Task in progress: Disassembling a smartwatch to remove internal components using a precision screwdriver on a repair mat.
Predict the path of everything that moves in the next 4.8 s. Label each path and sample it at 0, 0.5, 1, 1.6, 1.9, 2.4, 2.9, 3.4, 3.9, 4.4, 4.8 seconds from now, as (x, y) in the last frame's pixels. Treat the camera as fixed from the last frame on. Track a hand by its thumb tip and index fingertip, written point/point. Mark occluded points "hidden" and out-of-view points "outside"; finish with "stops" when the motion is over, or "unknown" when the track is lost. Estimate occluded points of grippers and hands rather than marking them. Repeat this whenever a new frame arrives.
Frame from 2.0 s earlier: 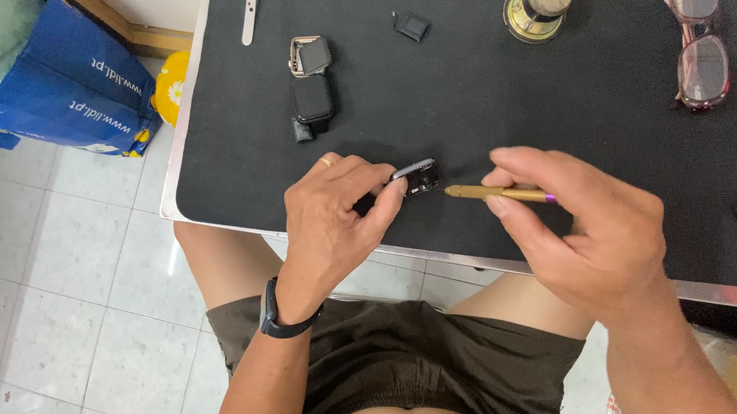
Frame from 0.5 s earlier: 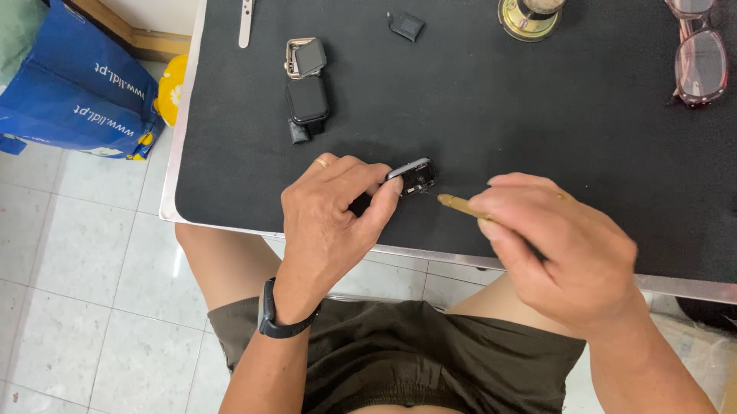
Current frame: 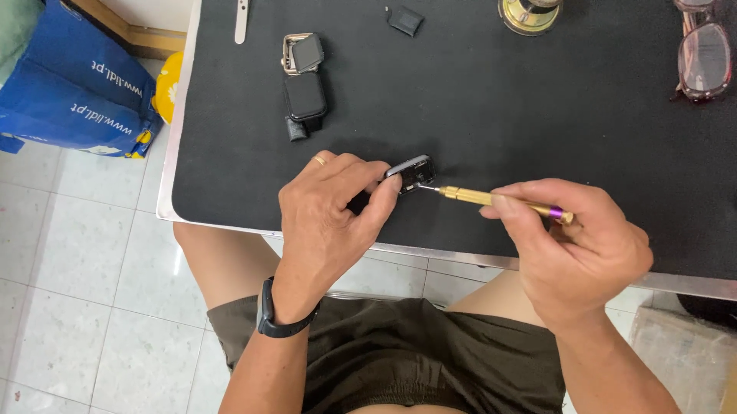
gold precision screwdriver: (497, 201) (494, 198) (492, 200) (491, 202) (489, 201) (484, 199) (457, 163) (437, 156) (482, 164) (486, 184) (484, 194)
right hand: (510, 178)/(517, 189) (503, 178)/(509, 189) (499, 181)/(509, 191) (506, 183)/(512, 187) (497, 178)/(503, 180) (490, 176)/(492, 173) (447, 156)/(422, 118) (432, 160)/(415, 123) (467, 154)/(490, 122) (477, 170)/(504, 159) (478, 182)/(495, 180)

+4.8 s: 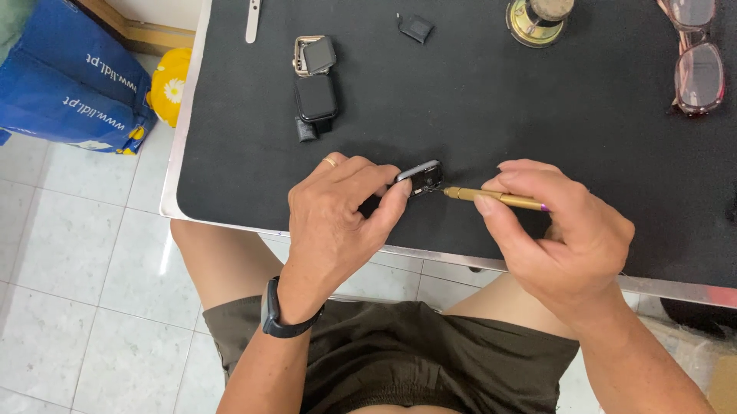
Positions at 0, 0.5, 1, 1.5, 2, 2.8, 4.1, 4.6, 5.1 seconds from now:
gold precision screwdriver: (493, 198) (489, 193) (465, 180) (444, 166) (519, 163) (561, 187) (550, 193) (522, 197) (519, 198)
left hand: (400, 178)/(398, 186) (399, 178)/(396, 188) (399, 179)/(397, 186) (399, 179)/(395, 185) (399, 175)/(397, 182) (412, 195)/(400, 160) (397, 198)/(402, 170) (390, 179)/(399, 171) (392, 177)/(400, 172)
right hand: (487, 186)/(505, 184) (481, 182)/(498, 175) (465, 180)/(439, 165) (445, 173)/(408, 143) (502, 154)/(547, 115) (572, 179)/(617, 152) (561, 179)/(599, 153) (529, 183)/(559, 158) (523, 187)/(554, 156)

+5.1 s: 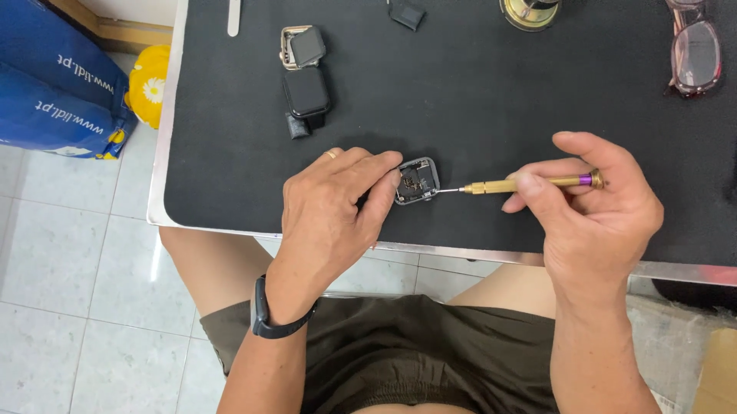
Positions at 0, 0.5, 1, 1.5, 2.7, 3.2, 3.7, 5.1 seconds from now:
gold precision screwdriver: (522, 185) (516, 184) (534, 173) (543, 158) (556, 167) (595, 184) (583, 178) (584, 162)
left hand: (391, 170)/(399, 164) (389, 169)/(399, 163) (410, 180)/(408, 164) (463, 152)/(456, 140) (447, 154)/(461, 165) (449, 151)/(467, 166) (454, 149)/(469, 163) (459, 153)/(469, 164)
right hand: (525, 174)/(556, 140) (523, 172)/(552, 139) (549, 158)/(572, 128) (568, 140)/(577, 125) (585, 150)/(597, 126) (621, 160)/(682, 129) (605, 153)/(661, 124) (569, 138)/(619, 80)

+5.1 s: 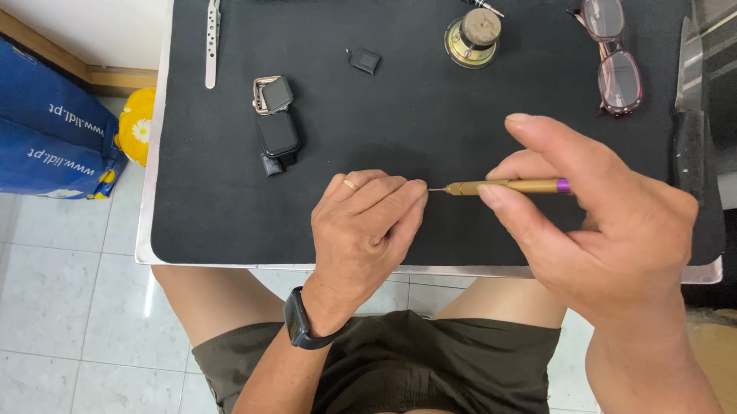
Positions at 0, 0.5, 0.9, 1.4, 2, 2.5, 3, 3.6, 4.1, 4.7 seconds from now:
gold precision screwdriver: (507, 187) (515, 191) (465, 227) (452, 223) (451, 221) (450, 221) (449, 221) (439, 221) (416, 223) (409, 222)
left hand: (413, 182)/(420, 192) (405, 211)/(380, 172) (390, 225)/(371, 187) (390, 222)/(375, 190) stops
right hand: (496, 167)/(521, 121) (501, 176)/(539, 125) (454, 208)/(452, 194) (442, 208)/(436, 191) (439, 204)/(433, 189) (437, 203)/(433, 187) (436, 205)/(431, 188) (422, 207)/(429, 204) (416, 216)/(409, 196) (419, 214)/(401, 195)

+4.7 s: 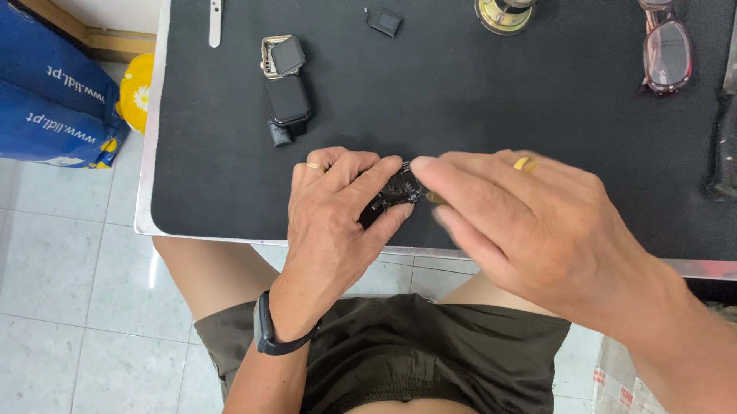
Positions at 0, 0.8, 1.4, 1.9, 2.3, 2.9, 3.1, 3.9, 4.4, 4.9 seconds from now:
right hand: (447, 190)/(432, 167) (436, 185)/(442, 174) (430, 185)/(440, 175) (441, 190)/(422, 178) (426, 188)/(432, 178) (433, 185)/(438, 177) (457, 189)/(416, 183) (449, 188)/(437, 177) (456, 186)/(448, 180) (465, 184)/(456, 182)

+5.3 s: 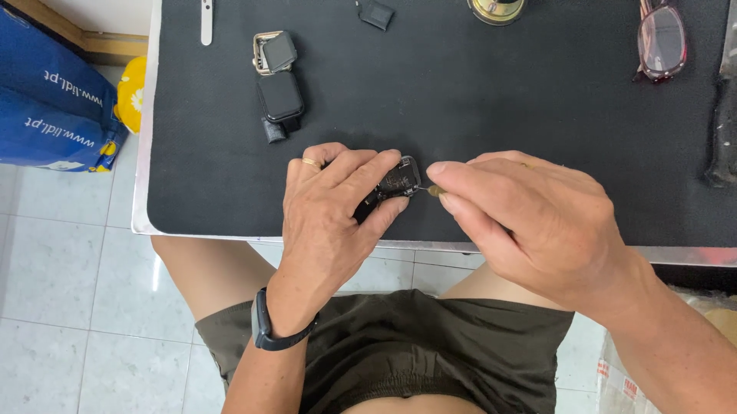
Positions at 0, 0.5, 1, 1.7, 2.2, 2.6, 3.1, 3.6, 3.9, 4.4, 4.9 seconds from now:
gold precision screwdriver: (438, 192) (436, 192) (428, 191) (428, 188) (427, 189) (427, 189) (427, 190) (421, 188) (462, 181) (464, 192) (498, 192)
right hand: (454, 179)/(445, 174) (452, 178)/(443, 175) (407, 189)/(426, 174) (413, 193)/(413, 157) (434, 187)/(418, 181) (429, 186)/(433, 185) (451, 185)/(426, 174) (436, 178)/(420, 170) (437, 171)/(442, 163) (444, 172)/(458, 177) (472, 172)/(495, 166)

